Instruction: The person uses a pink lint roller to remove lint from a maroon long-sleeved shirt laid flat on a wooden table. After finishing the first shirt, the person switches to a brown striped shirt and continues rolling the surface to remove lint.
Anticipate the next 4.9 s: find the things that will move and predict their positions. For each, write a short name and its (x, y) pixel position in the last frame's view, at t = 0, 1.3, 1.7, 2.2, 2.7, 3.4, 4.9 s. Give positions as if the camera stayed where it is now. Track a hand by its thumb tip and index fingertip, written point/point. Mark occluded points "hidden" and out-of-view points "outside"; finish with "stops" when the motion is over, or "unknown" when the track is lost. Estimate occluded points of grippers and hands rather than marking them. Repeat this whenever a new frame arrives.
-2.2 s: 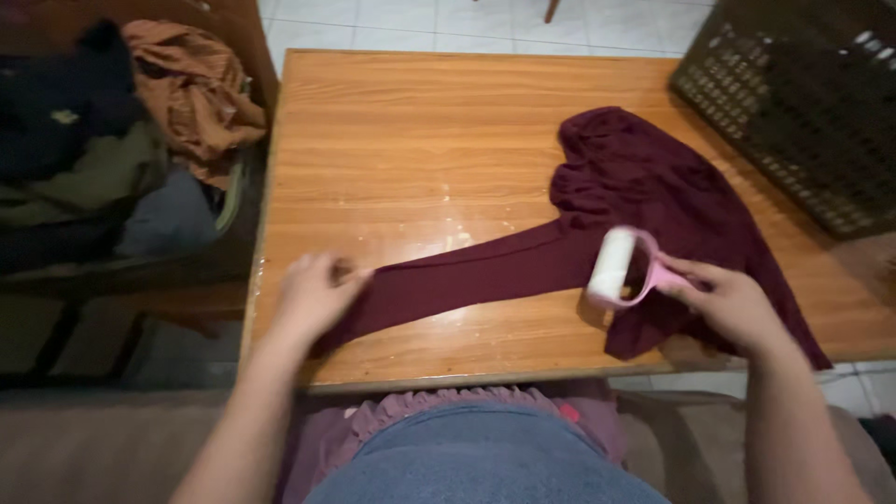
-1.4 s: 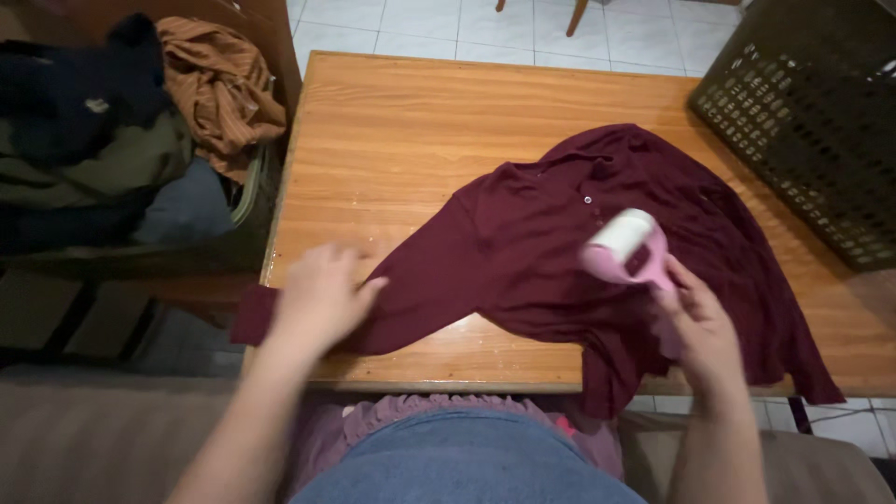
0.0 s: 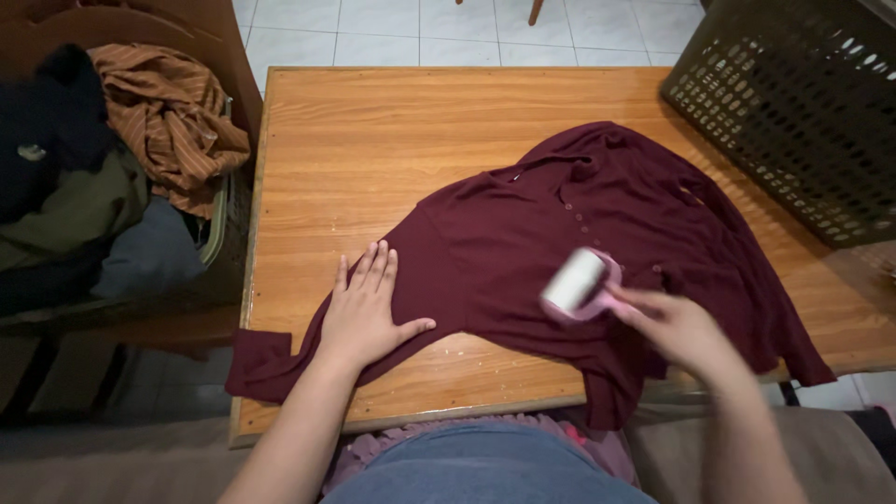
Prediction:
maroon long-sleeved shirt: (588, 238) (593, 267) (577, 263) (572, 259) (582, 268) (554, 256) (541, 253)
pink lint roller: (588, 288) (508, 318) (553, 335) (565, 327) (445, 243) (678, 293) (521, 262)
left hand: (434, 326)/(388, 250) (455, 301)/(463, 257) (425, 275)/(429, 238) (404, 261)/(409, 239) (402, 257)/(408, 236) (462, 277)/(452, 241) (440, 372)/(430, 308)
right hand: (619, 313)/(617, 293) (546, 347)/(535, 318) (592, 358)/(578, 334) (601, 348)/(591, 327) (473, 264)/(469, 240) (694, 345)/(697, 327) (543, 305)/(561, 273)

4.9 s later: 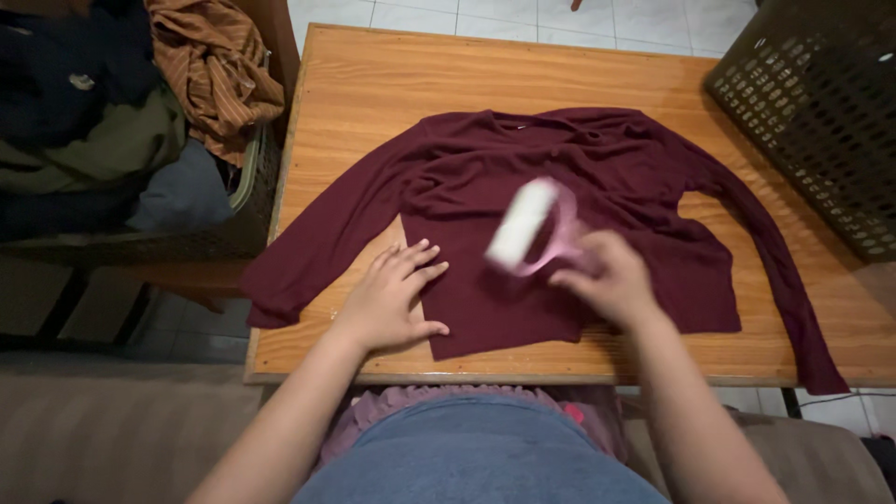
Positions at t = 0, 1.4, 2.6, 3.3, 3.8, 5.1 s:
maroon long-sleeved shirt: (560, 224) (550, 212) (489, 225) (482, 226) (485, 243) (452, 241)
pink lint roller: (538, 232) (681, 273) (611, 350) (618, 327) (606, 227) (470, 174)
left hand: (446, 332)/(442, 269) (549, 291)/(550, 255) (460, 278)/(470, 237) (494, 348)/(514, 295) (497, 235)/(500, 189) (428, 196)/(415, 143)
right hand: (556, 277)/(577, 247) (717, 309)/(718, 279) (651, 367)/(645, 349) (663, 348)/(655, 328) (634, 285)/(641, 246) (492, 200)/(491, 175)

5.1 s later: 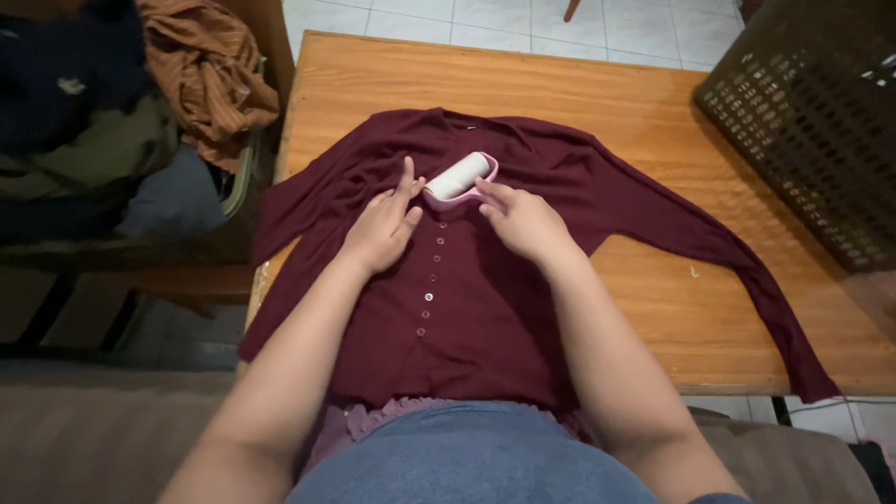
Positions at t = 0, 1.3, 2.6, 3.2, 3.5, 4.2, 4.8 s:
maroon long-sleeved shirt: (445, 252) (445, 255) (453, 243) (465, 242) (434, 278) (453, 260) (436, 261)
pink lint roller: (462, 185) (582, 324) (425, 271) (692, 262) (658, 260) (656, 225) (580, 288)
left hand: (420, 208)/(406, 156) (378, 272)/(373, 233) (359, 250)/(354, 224) (539, 305)/(545, 250) (449, 389)/(474, 345) (482, 182)/(482, 150) (484, 338)/(446, 260)
right hand: (484, 210)/(482, 185) (627, 353)/(619, 331) (456, 281)/(444, 260) (699, 320)/(701, 311) (670, 314)/(670, 295) (660, 271)/(681, 252) (620, 323)/(618, 287)

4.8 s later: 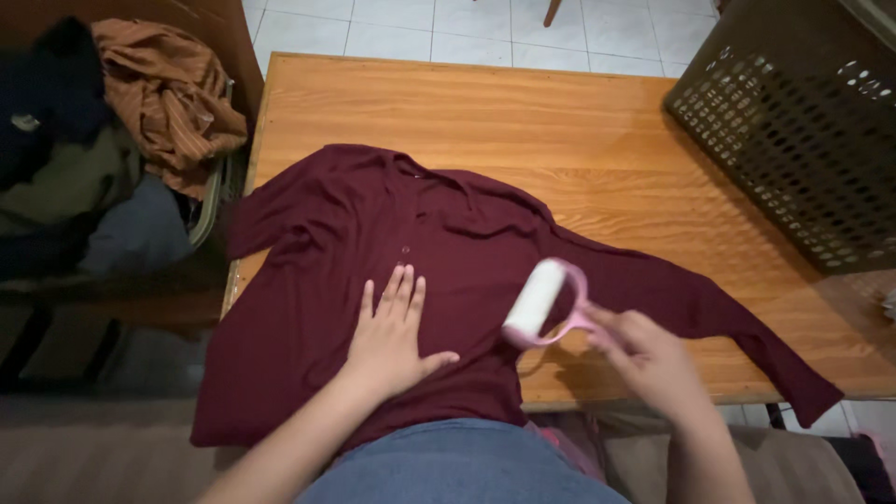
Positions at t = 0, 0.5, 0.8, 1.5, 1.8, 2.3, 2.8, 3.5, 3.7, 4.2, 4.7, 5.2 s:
maroon long-sleeved shirt: (406, 280) (395, 284) (403, 285) (431, 277) (408, 277) (394, 284) (397, 284) (397, 292) (404, 295) (396, 305) (390, 306) (380, 306)
pink lint roller: (550, 307) (461, 237) (586, 273) (615, 230) (610, 231) (479, 187) (537, 271) (583, 278) (614, 315) (390, 287) (466, 282) (476, 279)
left hand: (454, 358)/(416, 279) (453, 351)/(409, 271) (462, 261)/(434, 231) (469, 182)/(474, 131) (474, 316)/(448, 241) (460, 325)/(410, 242) (461, 330)/(410, 240) (463, 333)/(412, 242) (452, 312)/(417, 235) (356, 303)/(357, 259) (347, 288)/(349, 251) (360, 307)/(346, 263)
right hand: (589, 342)/(587, 305) (484, 269)/(484, 235) (621, 303)/(624, 272) (619, 273)/(633, 246) (615, 280)/(628, 256) (491, 208)/(498, 187) (551, 308)/(555, 279) (608, 311)/(613, 287) (644, 346)/(642, 317) (425, 296)/(419, 280) (502, 297)/(500, 285) (511, 296)/(510, 284)

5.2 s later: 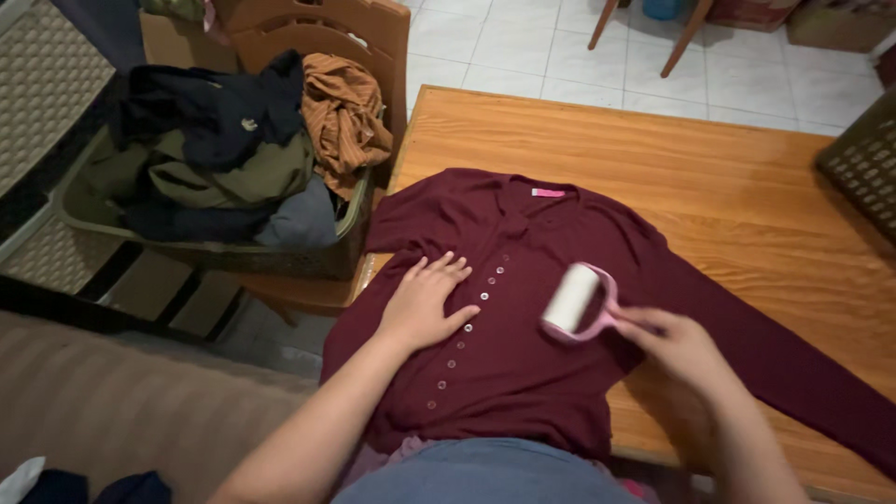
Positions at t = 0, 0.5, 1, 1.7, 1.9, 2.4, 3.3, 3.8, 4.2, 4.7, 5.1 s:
maroon long-sleeved shirt: (490, 315) (488, 310) (505, 307) (508, 307) (511, 307) (496, 296) (495, 300) (495, 301) (495, 309) (544, 309) (677, 342)
pink lint roller: (584, 305) (525, 259) (657, 330) (619, 301) (723, 378) (663, 270) (660, 243) (838, 397) (594, 263) (628, 265) (783, 308)
left hand: (473, 312)/(464, 270) (473, 313)/(466, 262) (487, 322)/(483, 277) (493, 312)/(479, 275) (539, 284)/(528, 256) (562, 280)/(558, 229) (567, 281)/(560, 227) (568, 283)/(560, 232) (506, 283)/(505, 274) (552, 345)/(551, 299) (604, 357)/(610, 310)
right hand: (621, 327)/(619, 316) (555, 275)/(553, 260) (691, 352)/(687, 339) (650, 325)/(648, 307) (774, 414)/(763, 394) (690, 292)/(692, 279) (687, 259)/(687, 258) outside/(893, 432) (611, 313)/(616, 306) (646, 302)/(664, 269) (801, 351)/(816, 319)

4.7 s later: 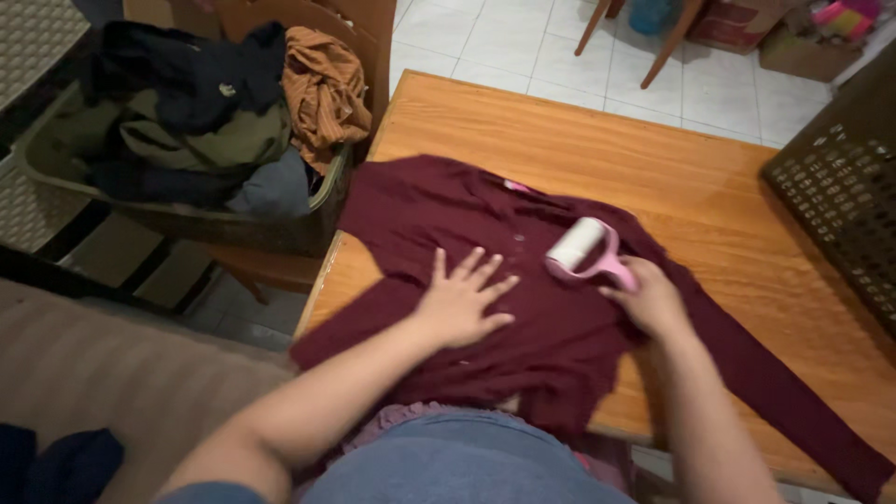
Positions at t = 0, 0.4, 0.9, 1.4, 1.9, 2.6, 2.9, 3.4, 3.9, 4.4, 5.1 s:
maroon long-sleeved shirt: (504, 287) (623, 324) (604, 327) (601, 323) (596, 320) (590, 307) (585, 306) (593, 312) (624, 321) (471, 293) (509, 338)
pink lint roller: (588, 255) (727, 303) (595, 316) (524, 218) (559, 232) (638, 334) (539, 281) (578, 307) (766, 364) (865, 333) (721, 302)
left hand: (507, 321)/(512, 278) (556, 335)/(565, 292) (454, 265)/(454, 228) (449, 247)/(437, 207) (452, 251)/(434, 205) (464, 203)/(444, 167) (456, 240)/(451, 216) (453, 312)/(436, 272) (606, 394)/(605, 325) (387, 241)/(386, 218) (442, 350)/(461, 314)
right hand: (602, 290)/(621, 260) (737, 344)/(753, 315) (634, 362)/(628, 329) (539, 265)/(539, 245) (569, 281)/(573, 269) (659, 378)/(658, 351) (557, 322)/(552, 298) (586, 336)/(582, 318) (729, 393)/(759, 361) (826, 349)/(862, 341) (528, 283)/(531, 255)

